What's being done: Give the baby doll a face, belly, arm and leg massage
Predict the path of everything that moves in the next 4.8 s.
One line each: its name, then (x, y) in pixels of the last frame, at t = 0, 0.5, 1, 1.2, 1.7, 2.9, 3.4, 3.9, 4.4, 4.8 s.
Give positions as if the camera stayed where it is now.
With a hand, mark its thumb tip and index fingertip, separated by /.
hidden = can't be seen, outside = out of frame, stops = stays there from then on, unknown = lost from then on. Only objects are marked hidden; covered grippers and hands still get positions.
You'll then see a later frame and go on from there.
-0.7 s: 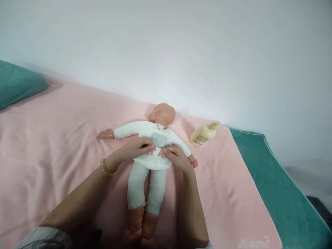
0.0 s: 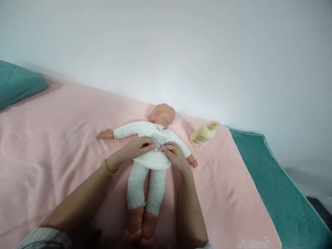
left hand: (156, 145)/(155, 150) (154, 136)/(157, 138) (158, 135)/(159, 137) (158, 136)/(159, 135) (157, 137)/(158, 132) (157, 137)/(158, 131) (153, 146)/(153, 151) unknown
right hand: (162, 146)/(158, 151) (166, 137)/(163, 134) (160, 134)/(158, 137) (163, 134)/(159, 136) (162, 135)/(159, 134) (161, 135)/(157, 131) (164, 148)/(159, 152) (159, 160)/(158, 168) (159, 159)/(159, 167) (160, 154)/(156, 160)

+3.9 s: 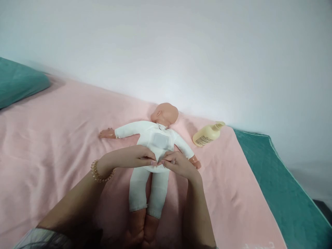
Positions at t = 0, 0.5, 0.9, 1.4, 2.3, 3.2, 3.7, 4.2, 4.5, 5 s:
right hand: (162, 162)/(160, 170) (161, 160)/(162, 168) (163, 155)/(158, 161) unknown

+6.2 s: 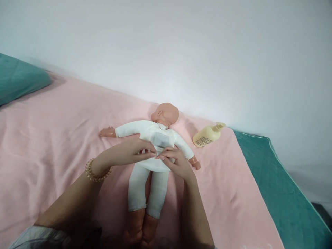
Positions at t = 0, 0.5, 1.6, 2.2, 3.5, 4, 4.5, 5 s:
left hand: (155, 152)/(155, 157) (155, 174)/(158, 168) (154, 167)/(161, 159) (157, 159)/(160, 156) (158, 143)/(157, 147) (159, 135)/(162, 133) (158, 136)/(161, 135) (157, 135)/(159, 132)
right hand: (162, 155)/(158, 161) (160, 163)/(162, 172) (164, 152)/(160, 158) (164, 151)/(160, 157) (167, 142)/(165, 149) (168, 134)/(163, 134) stops

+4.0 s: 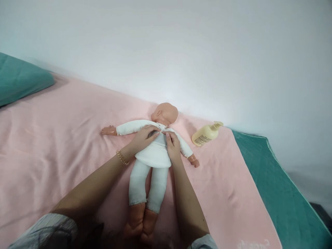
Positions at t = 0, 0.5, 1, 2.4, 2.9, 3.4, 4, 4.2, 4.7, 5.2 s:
left hand: (159, 133)/(162, 132) (158, 135)/(161, 133) (157, 133)/(159, 131) (158, 154)/(153, 159) (155, 165)/(156, 165) (154, 166)/(159, 159) (155, 158)/(159, 152) (153, 159)/(159, 152) (158, 148)/(158, 150) (158, 136)/(161, 134)
right hand: (167, 133)/(162, 133) (167, 133)/(163, 133) (166, 134)/(161, 133) (160, 156)/(159, 163) (157, 158)/(167, 166) (163, 152)/(160, 158) (165, 147)/(161, 152) (165, 147)/(160, 151) (167, 144)/(162, 149) (170, 137)/(167, 135)

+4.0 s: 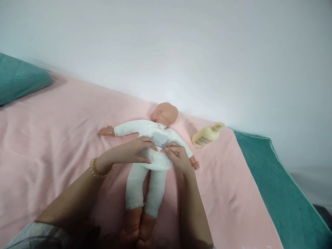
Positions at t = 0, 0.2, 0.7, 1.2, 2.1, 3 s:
left hand: (152, 161)/(158, 154) (151, 161)/(157, 154) (156, 150)/(156, 152) (157, 138)/(159, 135) (157, 135)/(158, 133) (156, 136)/(158, 131)
right hand: (164, 149)/(160, 153) (164, 149)/(159, 153) (165, 146)/(161, 150) (169, 138)/(165, 136) (165, 136)/(161, 133) (162, 136)/(160, 132)

